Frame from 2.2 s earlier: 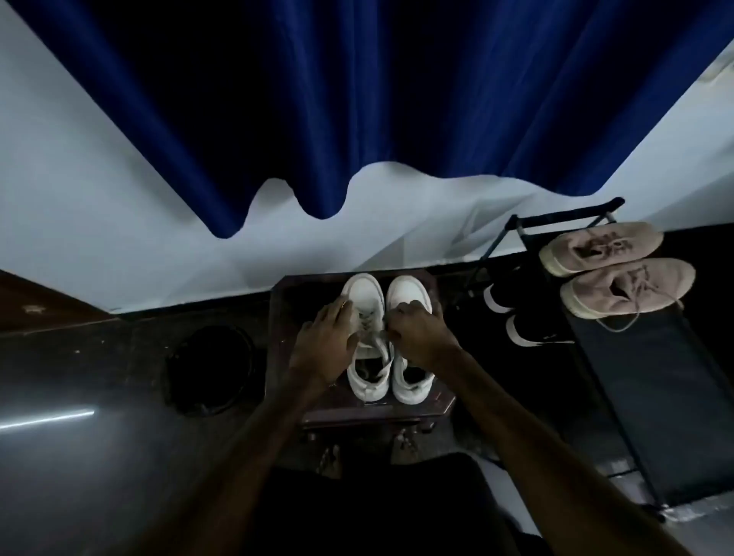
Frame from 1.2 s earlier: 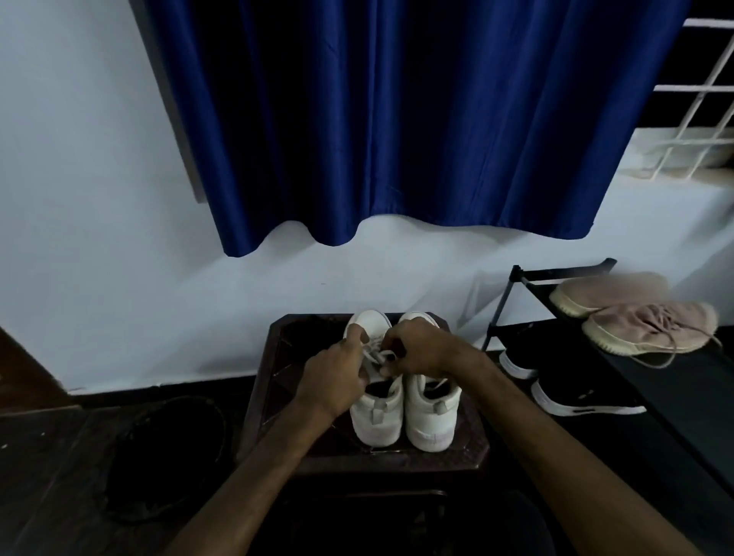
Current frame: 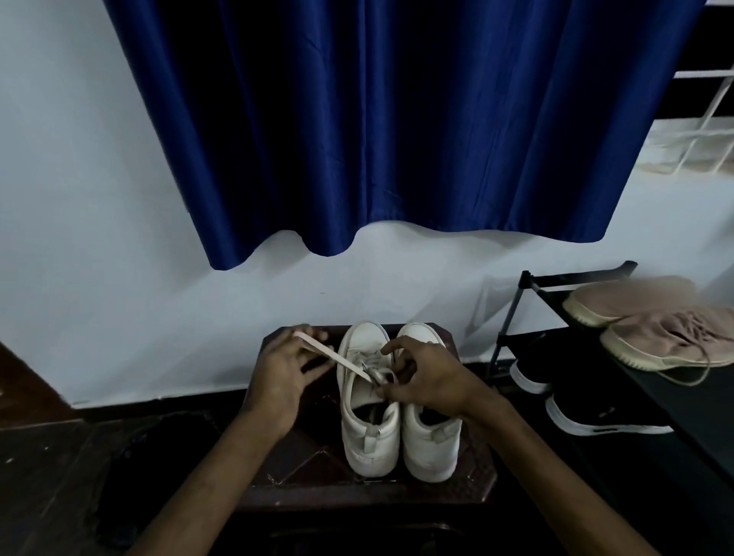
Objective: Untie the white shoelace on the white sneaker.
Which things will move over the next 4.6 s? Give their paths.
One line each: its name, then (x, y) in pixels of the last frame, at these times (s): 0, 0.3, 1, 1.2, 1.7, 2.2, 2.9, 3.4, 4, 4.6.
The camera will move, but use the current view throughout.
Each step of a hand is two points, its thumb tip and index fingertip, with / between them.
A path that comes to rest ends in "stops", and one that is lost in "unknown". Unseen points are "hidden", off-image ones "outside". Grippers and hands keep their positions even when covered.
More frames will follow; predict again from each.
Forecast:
white sneaker (left shoe of the pair): (368, 401) (369, 402) (369, 403) (369, 403) (350, 408) (341, 405) (333, 406) (334, 409) (345, 418) (339, 416)
white shoelace: (358, 367) (360, 370) (338, 376) (345, 372) (377, 362) (362, 378) (344, 366) (350, 376) (349, 379) (334, 374)
left hand: (307, 336)/(317, 335) (327, 354)/(342, 356) (302, 352)/(300, 372) (319, 373)/(312, 369) (340, 380)/(347, 358) (319, 380)/(332, 355) (327, 376)/(340, 365) (334, 370)/(337, 371) (350, 375)/(354, 373) (314, 353)/(324, 345)
right hand: (376, 393)/(381, 353) (380, 394)/(379, 357) (380, 386)/(378, 359) (374, 381)/(381, 364) (413, 273)/(410, 271) (396, 340)/(389, 337) (363, 368)/(348, 364) (364, 373)/(344, 361) stops

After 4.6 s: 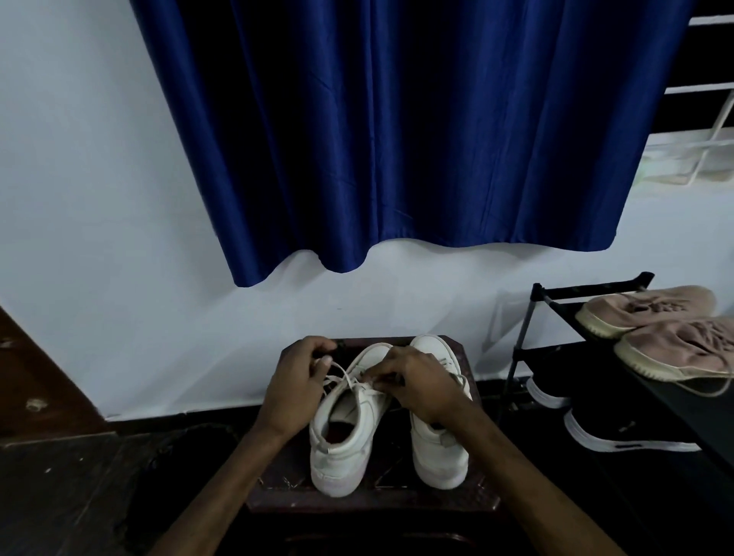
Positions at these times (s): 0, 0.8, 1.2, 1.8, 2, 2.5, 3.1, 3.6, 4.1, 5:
white sneaker (left shoe of the pair): (350, 421) (349, 421) (350, 423) (350, 423) (348, 422) (348, 423) (348, 423) (350, 424) (366, 428) (361, 421)
white shoelace: (345, 379) (335, 379) (359, 385) (353, 388) (352, 382) (358, 390) (343, 383) (330, 390) (351, 394) (350, 387)
left hand: (326, 360)/(336, 352) (293, 344)/(298, 346) (357, 391)/(359, 385) (348, 408)/(352, 395) (338, 379)/(337, 377) (349, 395)/(359, 376) (324, 372)/(323, 379) (309, 410)/(313, 399) (362, 423)/(346, 416) (384, 464)/(368, 411)
right hand: (371, 384)/(357, 374) (397, 380)/(358, 373) (400, 381)/(360, 373) (386, 378)/(359, 373) (385, 375)/(359, 373) (388, 379)/(359, 374) (389, 378)/(360, 374) (375, 379)/(361, 378) (367, 394)/(364, 387) (364, 390)/(365, 385)

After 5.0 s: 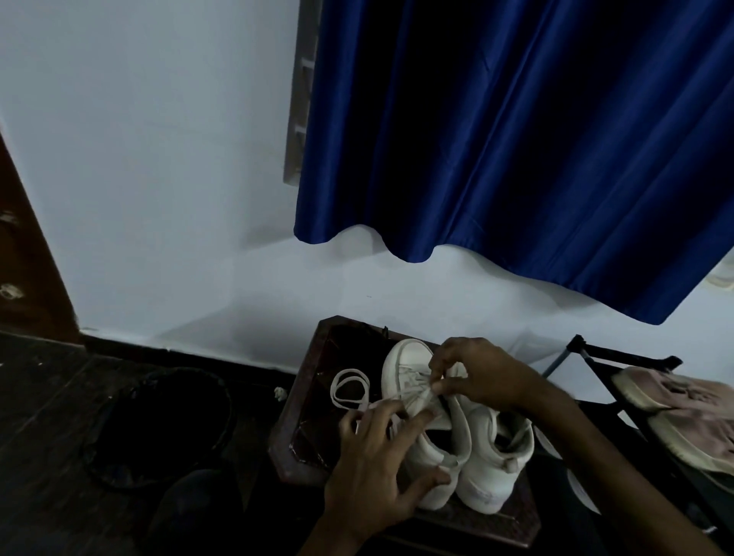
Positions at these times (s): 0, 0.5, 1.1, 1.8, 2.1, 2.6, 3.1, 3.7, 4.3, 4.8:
white shoelace: (414, 383) (413, 384) (414, 387) (414, 387) (418, 382) (423, 380) (423, 381) (421, 382) (420, 383) (434, 388)
left hand: (450, 474)/(436, 413) (439, 462)/(439, 420) (442, 468)/(439, 420) (444, 468)/(439, 422) (446, 468)/(444, 413) (444, 465)/(443, 410) (444, 466)/(439, 420) (442, 467)/(435, 421) (419, 428)/(414, 420) (428, 393)/(438, 378)
right hand: (430, 390)/(431, 386) (437, 387)/(432, 383) (434, 399)/(432, 390) (432, 394)/(430, 385) (440, 387)/(438, 383) (444, 374)/(441, 372) (445, 384)/(450, 386) (438, 392)/(443, 391) (448, 364)/(444, 364) (435, 390)/(428, 378)

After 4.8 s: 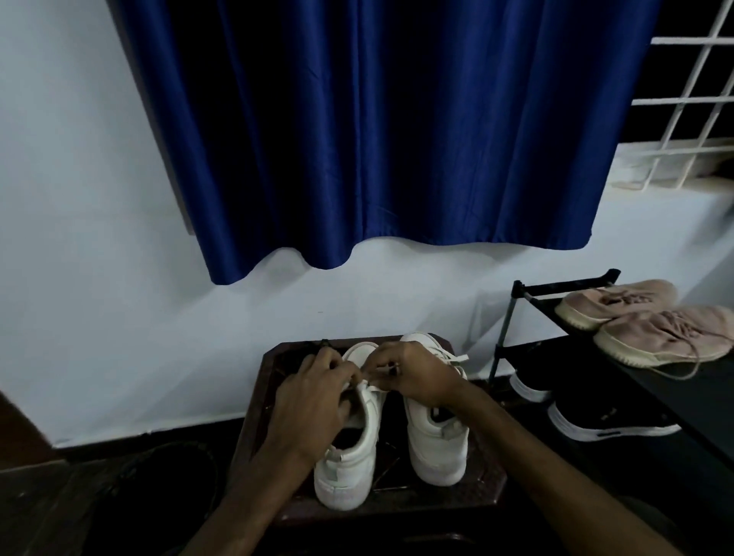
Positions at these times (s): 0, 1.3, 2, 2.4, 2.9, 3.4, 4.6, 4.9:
white shoelace: (366, 384) (357, 379) (357, 378) (335, 367) (358, 375) (322, 369) (336, 393) (328, 397)
left hand: (357, 392)/(364, 374) (354, 383)/(361, 371) (356, 380)/(366, 367) (268, 322)/(275, 323) (351, 363)/(352, 358) (240, 350)/(246, 350) (351, 412)/(333, 416) (323, 406)/(309, 402)
right hand: (370, 385)/(361, 377) (364, 381)/(355, 371) (366, 376)/(357, 369) (368, 375)/(361, 369) (368, 376)/(359, 370) (368, 377)/(359, 370) (363, 387)/(362, 386) (362, 391)/(364, 392)

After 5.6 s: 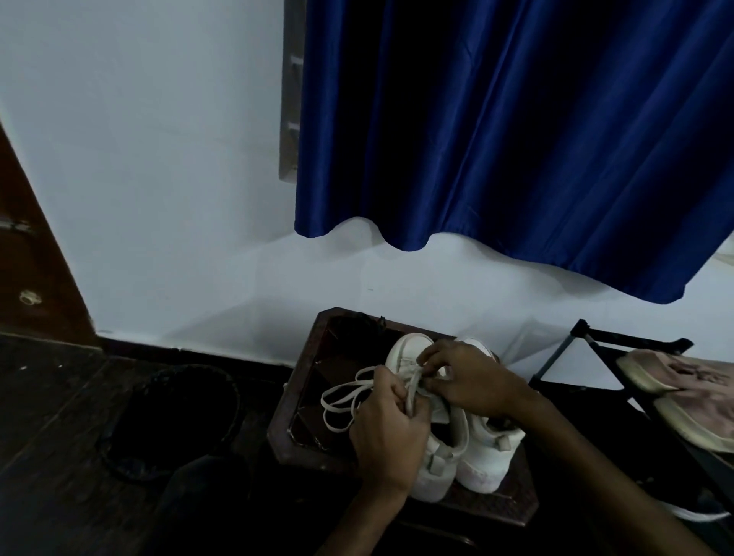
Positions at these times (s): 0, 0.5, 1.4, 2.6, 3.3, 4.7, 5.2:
white sneaker (left shoe of the pair): (430, 418) (431, 415) (426, 410) (407, 402) (408, 401) (410, 401) (413, 406)
white shoelace: (407, 381) (414, 374) (411, 376) (395, 364) (396, 362) (429, 363) (421, 365)
left hand: (426, 397)/(405, 399) (425, 396)/(405, 401) (428, 401)/(422, 411) (420, 396)/(385, 362) (421, 399)/(379, 385) (410, 402)/(392, 388) (408, 400)/(397, 383)
right hand: (421, 373)/(424, 378) (443, 369)/(439, 365) (436, 369)/(442, 374) (415, 377)/(412, 357) (421, 372)/(427, 371) (511, 257)/(504, 264) (440, 344)/(422, 340)

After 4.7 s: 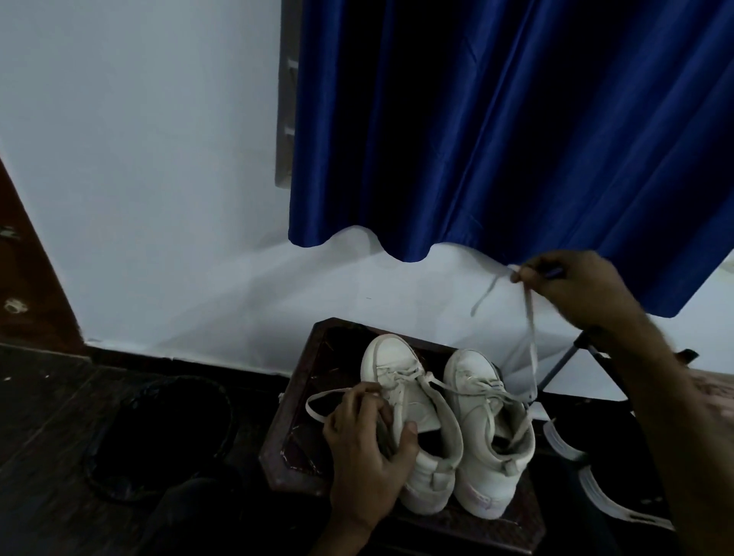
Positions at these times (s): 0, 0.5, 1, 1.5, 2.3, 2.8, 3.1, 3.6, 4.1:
white sneaker (left shoe of the pair): (413, 422) (417, 430) (388, 419) (382, 417) (380, 420) (378, 416) stops
white shoelace: (432, 382) (424, 382) (408, 377) (412, 380) (411, 378) (393, 364) (399, 370) (414, 381) (404, 361)
left hand: (413, 424)/(393, 408) (412, 423)/(400, 405) (400, 377)/(415, 363) (388, 369)/(407, 362) (406, 372)/(411, 370) (356, 309)/(359, 317) (394, 339)/(397, 328) (412, 365)/(409, 369) (392, 329)/(394, 336)
right hand: (519, 271)/(512, 278) (444, 360)/(425, 356) (431, 384)/(406, 371) (444, 375)/(402, 370) (435, 377)/(405, 372) (440, 371)/(408, 369) (432, 371)/(406, 374) (446, 371)/(408, 366) (451, 373)/(417, 368)

